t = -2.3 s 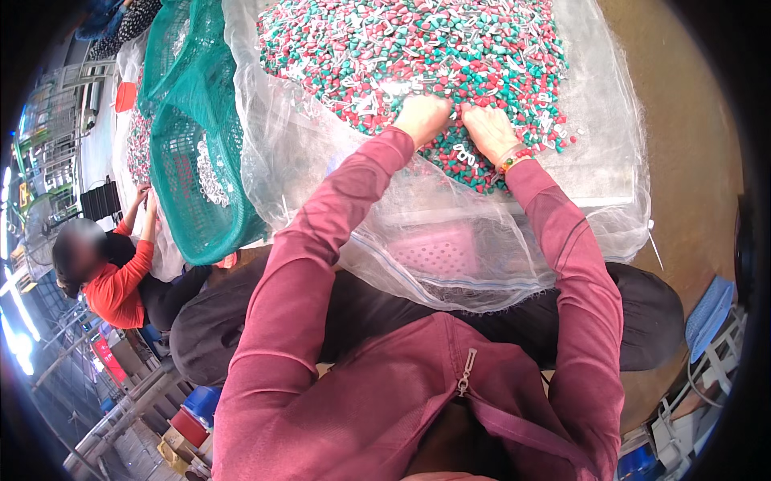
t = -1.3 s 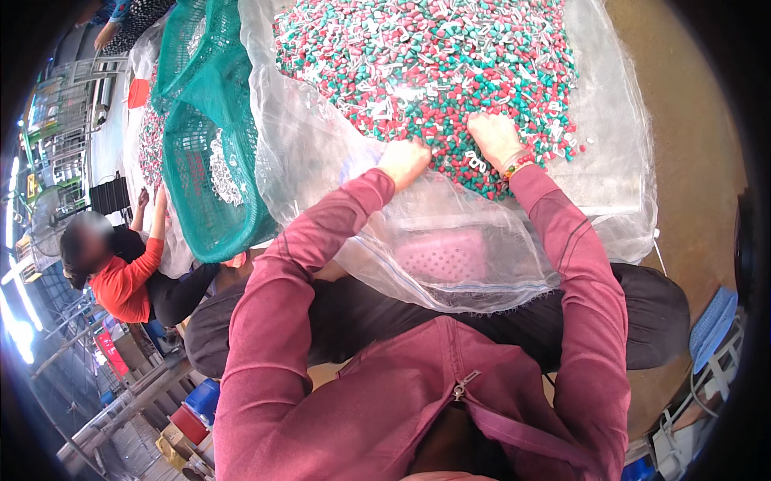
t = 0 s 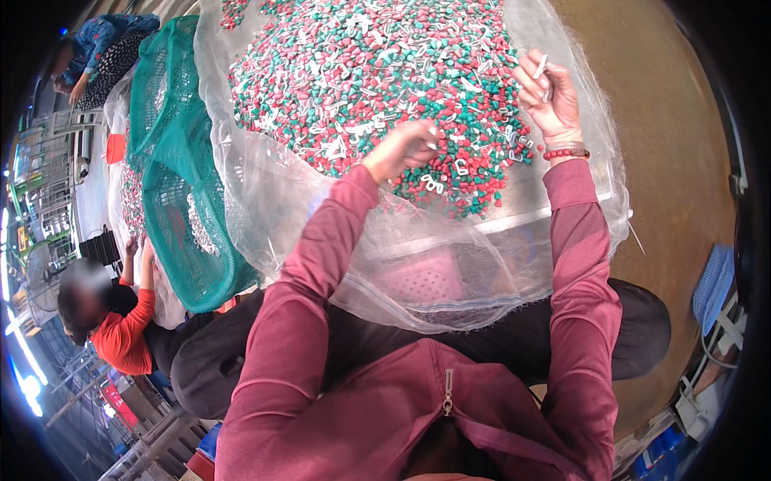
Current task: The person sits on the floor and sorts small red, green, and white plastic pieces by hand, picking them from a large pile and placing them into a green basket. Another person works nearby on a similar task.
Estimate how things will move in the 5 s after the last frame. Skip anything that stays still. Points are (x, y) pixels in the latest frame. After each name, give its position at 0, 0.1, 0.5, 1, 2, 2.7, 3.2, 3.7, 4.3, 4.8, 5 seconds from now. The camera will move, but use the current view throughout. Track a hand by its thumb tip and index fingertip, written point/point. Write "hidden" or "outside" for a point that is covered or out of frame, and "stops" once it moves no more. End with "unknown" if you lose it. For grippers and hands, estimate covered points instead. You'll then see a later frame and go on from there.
handful of clear plastic pieces: (543, 82) (555, 85) hidden hidden hidden (503, 124) (391, 102) hidden hidden hidden hidden
left hand: (433, 131)/(432, 141) (411, 110)/(419, 130) (475, 144)/(473, 139) (422, 110)/(411, 108) (447, 137)/(450, 137) (446, 125)/(449, 122) (384, 94)/(400, 81) (148, 73)/(131, 94) (467, 167)/(477, 152) (453, 169)/(456, 153) (454, 138)/(451, 129)
right hand: (550, 64)/(540, 64) (567, 70)/(554, 68) (523, 101)/(515, 108) (478, 147)/(476, 146) (498, 155)/(493, 146) (506, 91)/(503, 103) (370, 89)/(366, 81) (467, 11)/outside (549, 129)/(554, 131) (508, 125)/(512, 121) (482, 153)/(481, 147)

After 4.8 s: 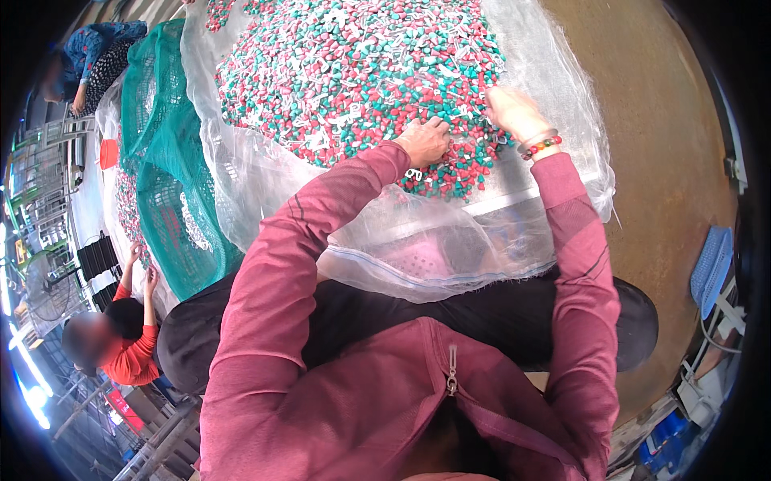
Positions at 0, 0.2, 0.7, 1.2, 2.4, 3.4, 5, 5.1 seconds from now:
left hand: (437, 155)/(439, 139) (435, 124)/(432, 116) (443, 95)/(447, 99) (478, 124)/(478, 123) (424, 109)/(440, 98) (419, 72)/(423, 81) (417, 122)/(404, 115) (413, 123)/(399, 116)
right hand: (489, 108)/(492, 105) (464, 137)/(463, 132) (451, 131)/(453, 134) (522, 106)/(520, 108) (489, 125)/(483, 113) (483, 89)/(487, 97) (490, 86)/(491, 101) (494, 83)/(493, 98)

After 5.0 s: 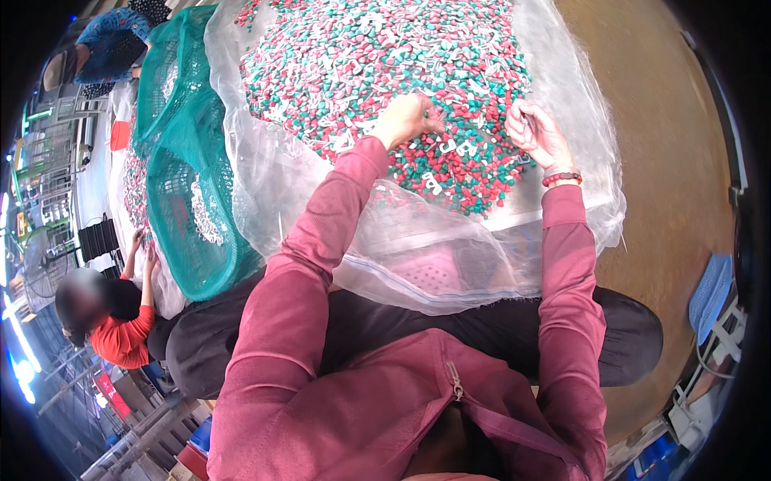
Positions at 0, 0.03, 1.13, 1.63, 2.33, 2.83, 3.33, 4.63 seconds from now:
handful of clear plastic pieces: (531, 125) (529, 124) (529, 107) (494, 105) (450, 106) hidden hidden hidden
left hand: (442, 130)/(429, 122) (438, 131)/(425, 123) (434, 145)/(421, 143) (413, 151)/(409, 148) (414, 96)/(453, 90) (159, 52)/(163, 44) (426, 175)/(445, 165) (424, 171)/(417, 162)
right hand: (519, 103)/(518, 118) (523, 101)/(520, 115) (524, 83)/(524, 100) (474, 139)/(474, 136) (442, 75)/(441, 87) (457, 47)/(452, 28) (490, 152)/(499, 150) (463, 170)/(473, 166)

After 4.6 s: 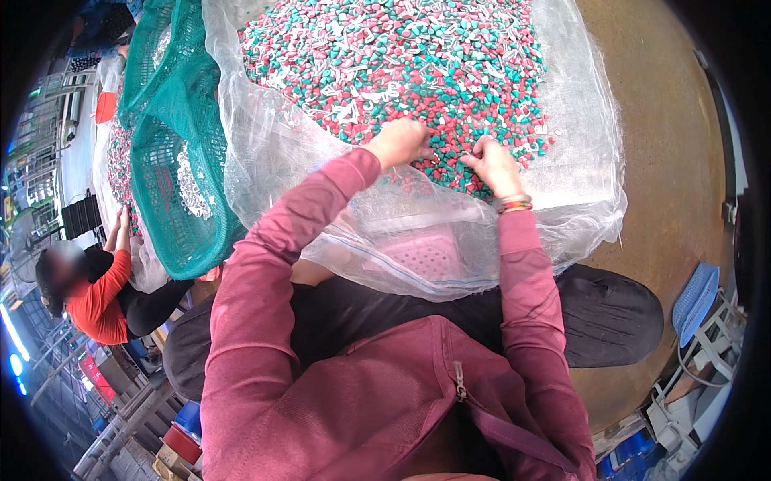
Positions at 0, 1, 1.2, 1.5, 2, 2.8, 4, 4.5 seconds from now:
handful of white plastic hooks: hidden (572, 136) (581, 157) hidden hidden hidden hidden hidden
left hand: (429, 153)/(422, 143) (431, 102)/(413, 114) (413, 136)/(409, 126) (407, 131)/(408, 120) (426, 117)/(421, 117) (516, 107)/(508, 97) (349, 152)/(329, 152) (323, 140)/(318, 132)
right hand: (469, 155)/(480, 152) (587, 120)/(577, 133) (586, 133)/(583, 144) (537, 145)/(547, 137) (521, 146)/(526, 145) (533, 137)/(542, 126) (361, 146)/(358, 135) (397, 105)/(399, 104)

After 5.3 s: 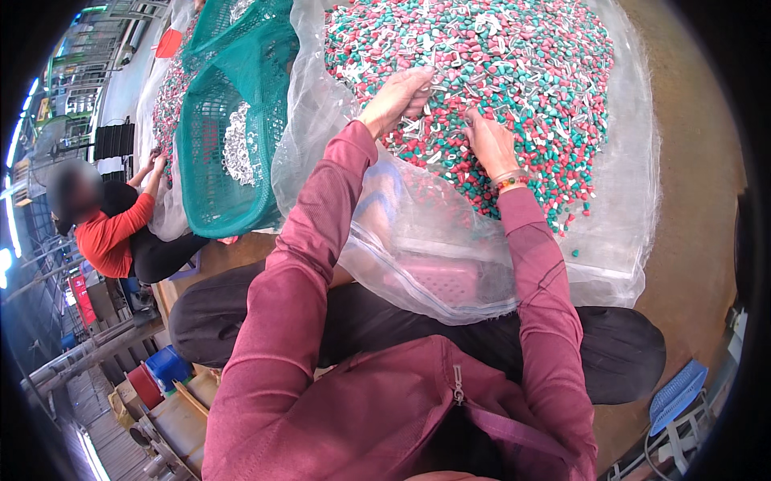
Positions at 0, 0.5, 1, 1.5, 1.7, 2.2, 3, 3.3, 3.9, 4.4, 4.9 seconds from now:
handful of white plastic hooks: hidden (534, 138) hidden hidden hidden hidden hidden hidden (571, 181) hidden hidden
small bunch of white plastic hooks: hidden hidden (426, 115) hidden hidden hidden hidden hidden (490, 139) hidden hidden
left hand: (431, 71)/(430, 87) (442, 136)/(423, 134) (431, 99)/(429, 100) (534, 109)/(524, 110) (534, 142)/(531, 130) (492, 135)/(482, 124) (480, 170)/(474, 160) (488, 149)/(479, 157) (515, 105)/(525, 134) (510, 114)/(525, 117) (199, 103)/(207, 100)
right hand: (467, 132)/(469, 118) (540, 110)/(521, 107) (582, 135)/(587, 136) (507, 179)/(508, 176) (552, 172)/(545, 173) (517, 172)/(525, 164) (526, 155)/(527, 150) (504, 166)/(511, 163) (570, 158)/(563, 147) (508, 115)/(507, 118) (573, 94)/(589, 75)

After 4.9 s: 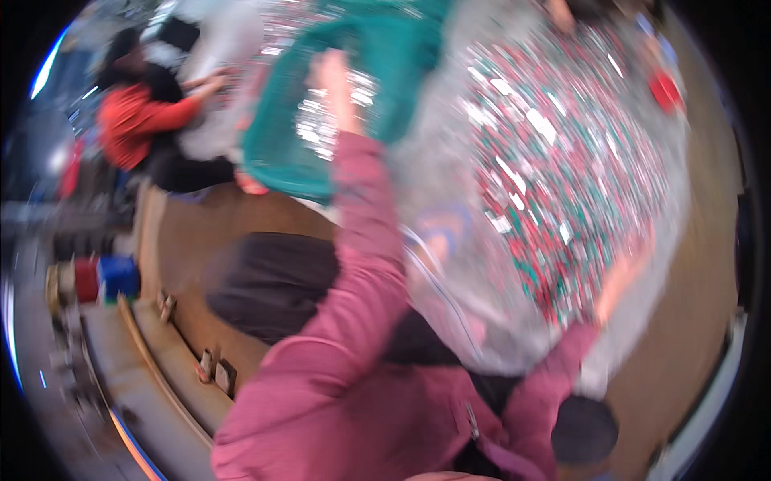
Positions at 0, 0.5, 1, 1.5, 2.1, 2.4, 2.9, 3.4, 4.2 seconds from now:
pile of red, green and white plastic pieces: (564, 168) (562, 180) (558, 182) (557, 177) (558, 183) (561, 170) (554, 156) (547, 163) (562, 162)
left hand: (341, 50)/(342, 51) (528, 218)/(537, 205) (412, 245)/(439, 202) (386, 255)/(413, 207) (508, 237)/(527, 227) (526, 236)/(546, 200) (528, 169)/(551, 145) (527, 138)/(547, 112) (526, 209)/(518, 195)
right hand: (631, 235)/(647, 226) (519, 235)/(519, 212) (507, 217)/(503, 196) (484, 200)/(475, 180) (571, 190)/(566, 161) (547, 242)/(578, 211) (562, 196)/(572, 159) (559, 168)/(571, 136) (568, 244)/(577, 232)

